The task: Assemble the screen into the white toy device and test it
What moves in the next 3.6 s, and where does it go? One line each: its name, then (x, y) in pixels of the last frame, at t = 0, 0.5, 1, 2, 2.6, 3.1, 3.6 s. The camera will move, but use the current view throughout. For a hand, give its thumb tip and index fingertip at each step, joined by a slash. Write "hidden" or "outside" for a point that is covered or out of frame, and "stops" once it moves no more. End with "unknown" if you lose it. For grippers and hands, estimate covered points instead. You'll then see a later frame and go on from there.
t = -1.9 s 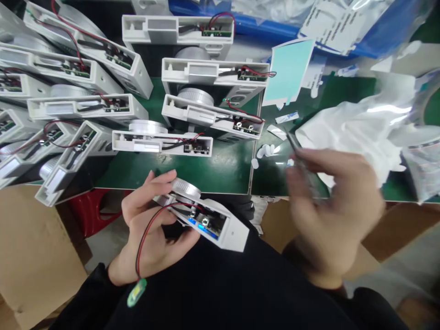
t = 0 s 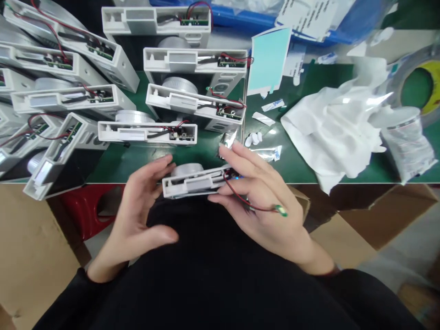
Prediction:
white toy camera body: (198, 182) (195, 225) (197, 230) (201, 231) (196, 231) (194, 224) (196, 227)
black screen with ribbon cable: (196, 194) (202, 238) (201, 248) (201, 257) (199, 258) (210, 265) (308, 258)
left hand: (192, 210)/(171, 173) (197, 231)/(215, 191) unknown
right hand: (215, 192)/(221, 202) (214, 223)/(212, 217) (209, 238)/(208, 232) (219, 242)/(212, 239) (217, 242)/(204, 238) (225, 253)/(219, 255) (265, 213)/(253, 222)

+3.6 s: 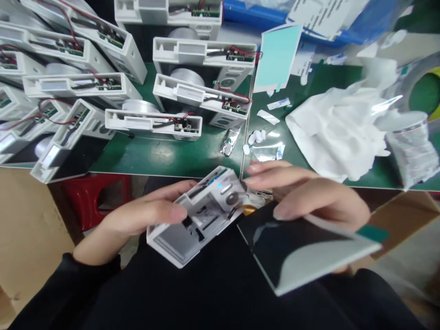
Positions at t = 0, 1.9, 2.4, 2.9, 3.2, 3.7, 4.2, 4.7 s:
white toy camera body: (196, 216) (223, 155) stops
black screen with ribbon cable: (306, 247) (254, 187) (256, 200) (252, 185) (252, 179) (246, 178) (248, 184) (247, 187)
left hand: (188, 207)/(210, 194) (231, 192)/(243, 156) (226, 196)/(244, 158) (241, 191)/(244, 178) (239, 190)/(242, 173) (229, 181)/(242, 176) (227, 188)/(240, 195) (230, 181)/(232, 186)

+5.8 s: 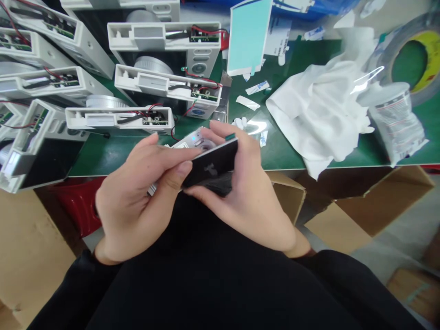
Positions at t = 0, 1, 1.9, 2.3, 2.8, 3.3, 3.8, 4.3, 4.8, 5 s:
white toy camera body: (187, 147) (179, 162) (190, 166) (190, 165) (193, 165) (193, 165) (196, 167) stops
black screen with ribbon cable: (210, 165) (240, 126) (221, 131) (224, 128) (225, 117) (227, 120) (229, 121) (236, 127) (240, 128) (241, 131)
left hand: (182, 166)/(204, 154) (167, 201)/(164, 159) (181, 198)/(179, 172) (185, 195)/(184, 166) (194, 199)/(189, 170) (194, 198)/(187, 169) (196, 192)/(190, 173) (199, 186)/(193, 172) (202, 187)/(194, 175) (204, 189)/(193, 175)
right hand: (189, 183)/(199, 124) (244, 131)/(255, 80) (193, 163)/(191, 163) (223, 160)/(228, 160) (209, 161)/(201, 157) (211, 163)/(199, 167) (215, 168)/(204, 170) (224, 161)/(220, 166) (217, 164)/(222, 163) (215, 163)/(215, 162)

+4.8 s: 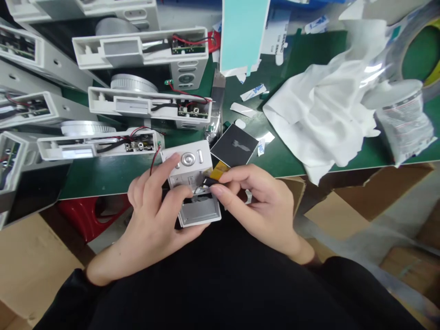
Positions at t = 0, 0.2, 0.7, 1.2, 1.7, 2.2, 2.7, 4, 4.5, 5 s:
white toy camera body: (193, 183) (192, 183) (194, 185) (185, 197) (183, 205) (187, 195) stops
black screen with ribbon cable: (235, 147) (235, 152) (232, 142) (222, 160) (231, 171) (184, 146) (192, 155) (190, 158) (191, 163) (188, 156)
left hand: (199, 206)/(189, 196) (201, 207)/(188, 196) (197, 207)/(188, 198) (191, 218)/(182, 208) (186, 226)/(179, 216) (189, 219)/(182, 204) (192, 213)/(182, 201) (192, 215)/(181, 200) (190, 214)/(184, 202) (192, 218)/(182, 204)
right hand: (212, 186)/(217, 186) (210, 186)/(209, 186) (233, 181)/(221, 177) (229, 190)/(205, 189) (228, 194)/(227, 208) (189, 177)/(195, 186) (194, 191)/(204, 202) (190, 196)/(195, 204) (190, 198)/(198, 211) (193, 196)/(193, 202)

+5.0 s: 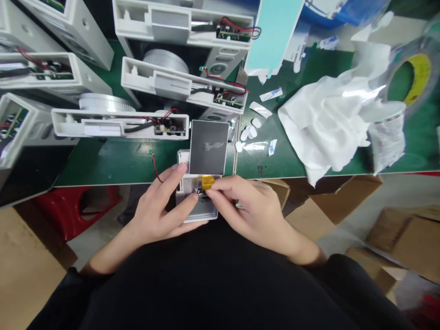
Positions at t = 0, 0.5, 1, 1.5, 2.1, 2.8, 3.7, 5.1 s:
black screen with ribbon cable: (209, 148) (211, 145) (216, 147) (218, 145) (216, 146) (217, 147) (219, 157) (224, 156)
left hand: (201, 214)/(196, 197) (200, 210)/(201, 195) (200, 212)/(198, 196) (201, 210)/(201, 195) (203, 208)/(199, 194) (204, 211)/(201, 195) (211, 216)/(202, 192) (211, 215)/(204, 192)
right hand: (211, 189)/(211, 194) (212, 186)/(212, 194) (217, 186)/(218, 193) (217, 184)/(218, 191) (216, 185)/(217, 191) (216, 187)/(217, 193) (217, 191)/(216, 199) (226, 188)/(220, 192)

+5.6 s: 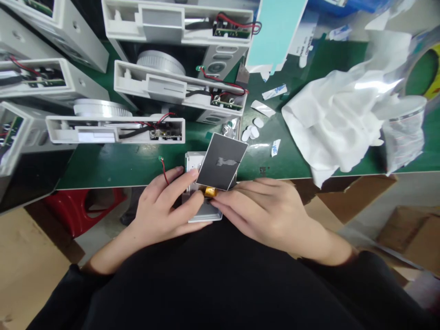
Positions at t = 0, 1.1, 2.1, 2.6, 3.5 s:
white toy camera body: (203, 188) (205, 187) (199, 193) (195, 203) (195, 176)
black screen with ribbon cable: (222, 162) (219, 162) (224, 184) (232, 194) (237, 167)
left hand: (209, 217)/(201, 196) (211, 215)/(201, 197) (203, 227)/(196, 175) (185, 220)/(193, 194) (187, 198)/(197, 151)
right hand: (220, 195)/(218, 199) (227, 194)/(218, 193) (211, 209)/(217, 159) (216, 217)/(220, 171) (221, 189)/(236, 142)

